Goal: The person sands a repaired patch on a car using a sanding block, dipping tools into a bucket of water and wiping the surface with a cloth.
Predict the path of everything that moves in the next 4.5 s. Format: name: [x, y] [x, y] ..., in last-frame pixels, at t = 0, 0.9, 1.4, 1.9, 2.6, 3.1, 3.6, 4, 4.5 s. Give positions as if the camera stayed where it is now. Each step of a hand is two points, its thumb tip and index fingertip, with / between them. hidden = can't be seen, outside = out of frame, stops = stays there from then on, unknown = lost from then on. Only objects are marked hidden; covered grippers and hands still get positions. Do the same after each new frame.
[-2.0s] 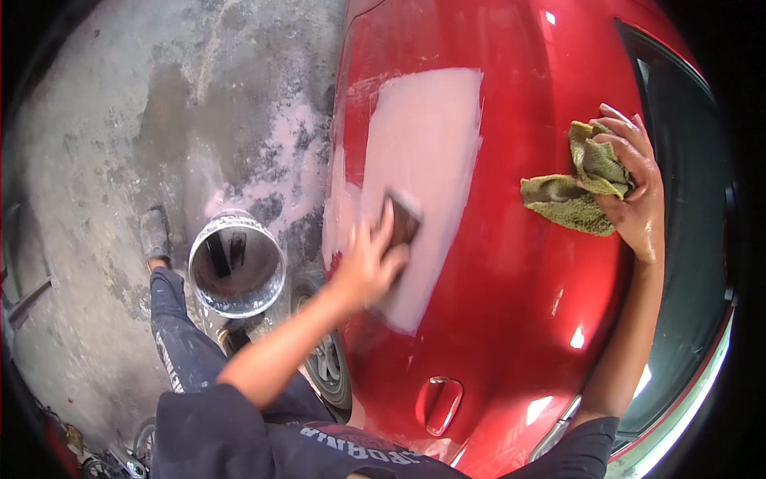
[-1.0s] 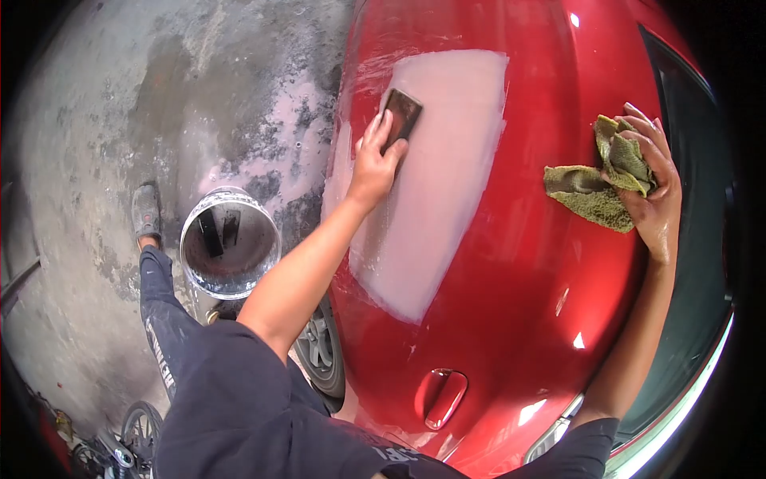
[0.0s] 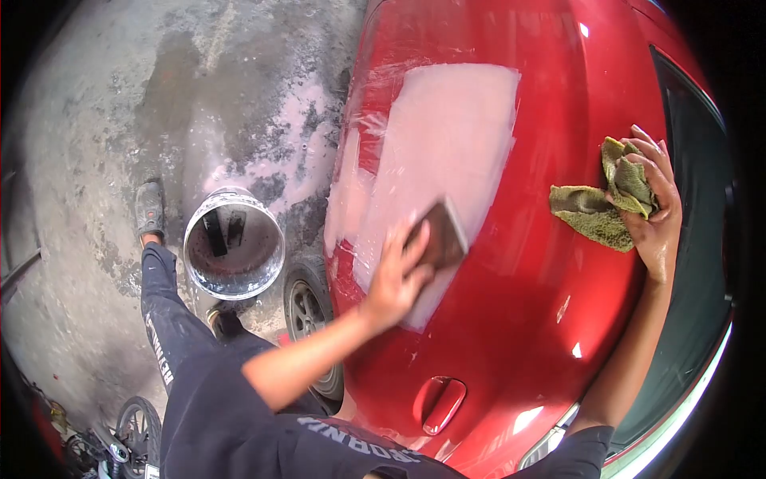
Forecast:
dark sanding block: [439, 237] [419, 241] [402, 198] [402, 144] [415, 256] [462, 202] [482, 123] [474, 136] [457, 106]
left hand: [429, 269]/[431, 225] [420, 268]/[411, 223] [407, 225]/[389, 187] [409, 165]/[390, 127] [426, 287]/[408, 237] [472, 235]/[455, 181] [489, 155]/[468, 105] [473, 173]/[463, 119] [458, 144]/[446, 93]

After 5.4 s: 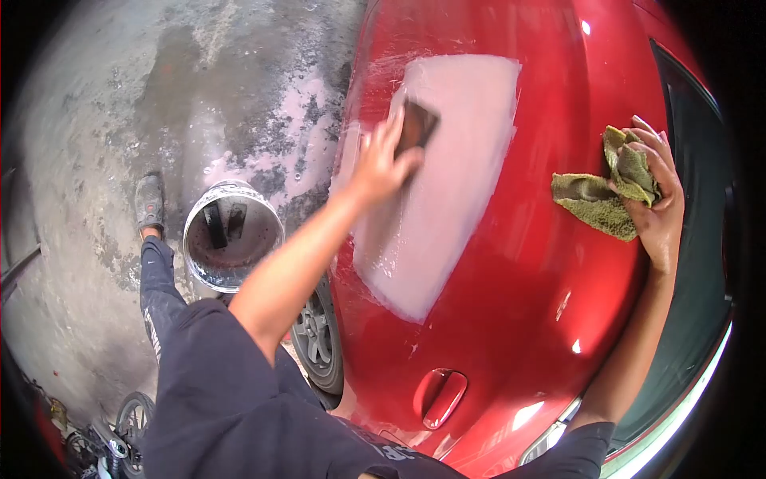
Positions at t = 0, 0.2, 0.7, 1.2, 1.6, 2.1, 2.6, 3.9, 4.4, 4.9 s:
dark sanding block: [415, 129] [408, 210] [405, 144] [397, 130] [399, 126] [412, 151] [426, 218] [185, 235] [186, 251] [324, 220]
green cloth: [613, 183] [612, 182] [613, 182] [613, 182] [613, 182] [613, 182] [612, 183] [218, 251] [250, 268] [340, 310]
left hand: [419, 157]/[399, 110] [405, 245]/[391, 199] [409, 168]/[390, 134] [404, 151]/[385, 118] [403, 138]/[386, 112] [417, 180]/[396, 138] [429, 257]/[412, 204] [177, 232]/[191, 231] [186, 262]/[189, 235] [332, 247]/[324, 195]
right hand: [616, 190]/[629, 142] [614, 185]/[627, 142] [617, 188]/[628, 141] [619, 188]/[628, 144] [622, 186]/[627, 144] [616, 187]/[630, 142] [619, 190]/[627, 144] [219, 245]/[225, 231] [208, 236]/[220, 218] [336, 326]/[348, 279]

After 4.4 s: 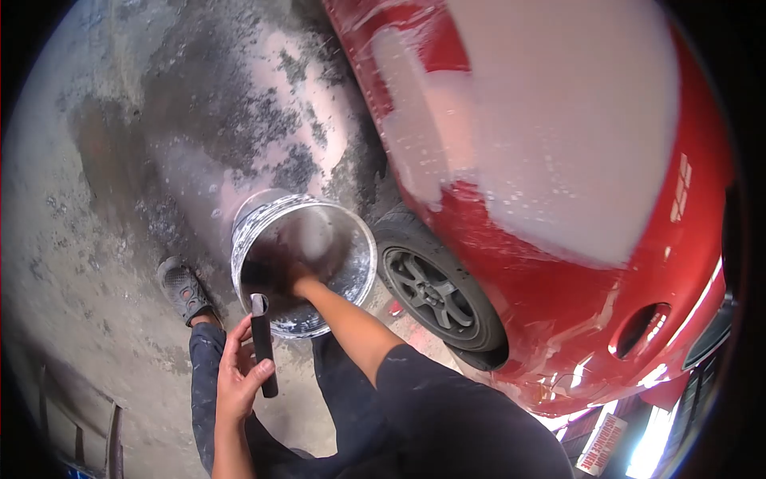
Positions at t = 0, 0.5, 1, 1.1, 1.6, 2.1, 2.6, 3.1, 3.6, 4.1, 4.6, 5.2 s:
dark sanding block: [263, 345] [474, 195] [583, 68] outside [547, 11] [584, 118] [568, 130] outside outside hidden [660, 137] hidden
green cloth: [367, 314] [609, 350] hidden hidden hidden hidden hidden hidden hidden hidden hidden hidden
left hand: [275, 365]/[251, 318] [511, 233]/[446, 149] [607, 105]/[558, 23] [568, 6]/outside [577, 43]/outside [588, 115]/[550, 37] [586, 164]/[547, 92] outside outside unknown
right hand: [268, 281]/[268, 250] [606, 373]/[615, 301] unknown

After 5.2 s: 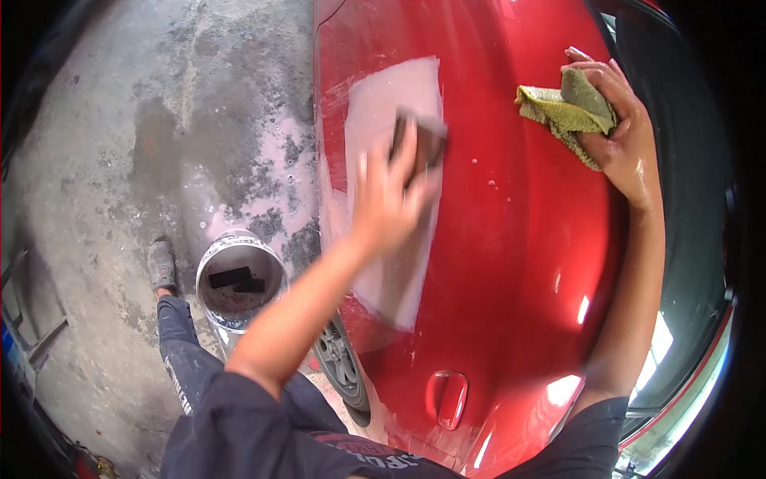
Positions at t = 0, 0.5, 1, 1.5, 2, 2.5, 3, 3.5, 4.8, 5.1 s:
dark sanding block: [420, 146] [418, 96] [415, 138] [407, 235] [405, 233] [412, 164] [403, 107] [414, 108] [367, 155] [360, 197]
left hand: [429, 182]/[410, 126] [425, 134]/[406, 79] [423, 176]/[407, 119] [420, 269]/[404, 216] [419, 254]/[403, 201] [420, 205]/[405, 148] [408, 140]/[394, 90] [420, 149]/[407, 95] [378, 179]/[359, 136] [372, 207]/[351, 174]

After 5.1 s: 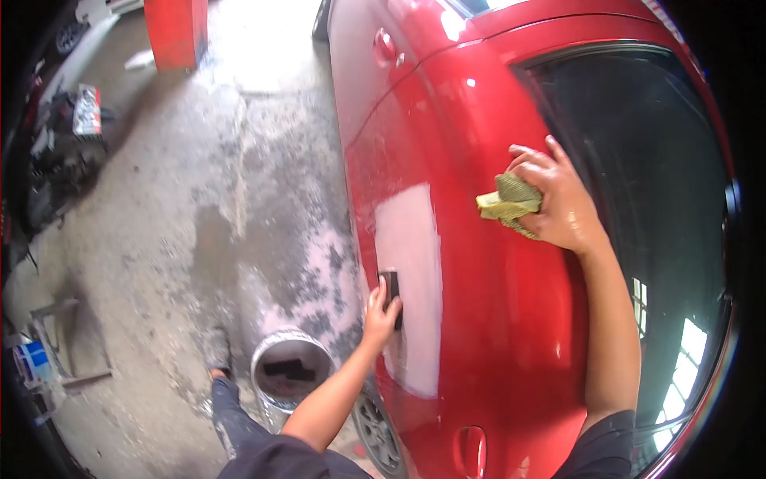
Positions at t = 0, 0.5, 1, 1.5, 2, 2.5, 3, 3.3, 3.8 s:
dark sanding block: [390, 297] [225, 348] [54, 350] hidden hidden hidden [349, 171] [337, 302] [371, 347]
green cloth: [510, 202] [517, 196] [518, 180] [518, 171] [505, 109] [337, 56] [369, 113] [338, 252] [533, 398]
left hand: [400, 304]/[382, 279] [230, 355]/[216, 334] [59, 343]/[60, 358] [150, 101]/[149, 107] [322, 18]/[335, 16] [362, 46]/[403, 45] [363, 135]/[393, 147] [355, 287]/[367, 282] [514, 373]/[530, 408]
right hand: [520, 215]/[516, 183] [524, 212]/[527, 178] [526, 203]/[533, 162] [528, 195]/[534, 153] [496, 117]/[518, 108] [341, 53]/[369, 77] [364, 205]/[359, 241] [358, 292]/[338, 315] [388, 361]/[376, 365]

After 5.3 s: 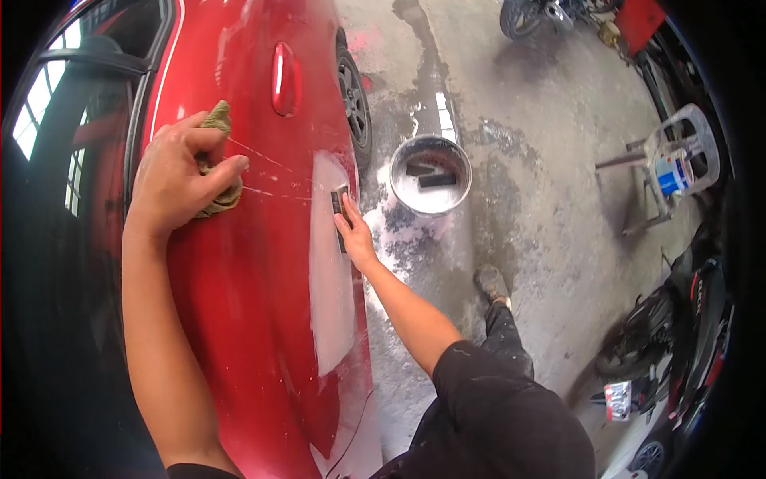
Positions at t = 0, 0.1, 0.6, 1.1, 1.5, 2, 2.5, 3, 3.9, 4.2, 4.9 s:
dark sanding block: [341, 218] [335, 244] [336, 302] [333, 277] [328, 273] [337, 214] [343, 195] [339, 227] [329, 272] [339, 199] [347, 208]
green cloth: [218, 168] [220, 166] [219, 170] [218, 168] [212, 170] [208, 172] [202, 172] [209, 173] [195, 172] [193, 172] [206, 171]
left hand: [236, 161]/[201, 162] [238, 162]/[204, 161] [240, 161]/[209, 170] [233, 158]/[208, 169] [225, 160]/[201, 171] [220, 165]/[195, 176] [213, 165]/[189, 176] [219, 163]/[199, 172] [202, 162]/[188, 172] [196, 161]/[196, 157] [213, 159]/[198, 171]
right hand: [332, 231]/[342, 207] [328, 270]/[340, 241] [335, 299]/[349, 267] [331, 289]/[345, 259] [327, 284]/[340, 252] [333, 238]/[346, 210] [334, 219]/[348, 196] [333, 253]/[349, 228] [326, 276]/[338, 242] [331, 229]/[344, 202] [338, 229]/[353, 211]

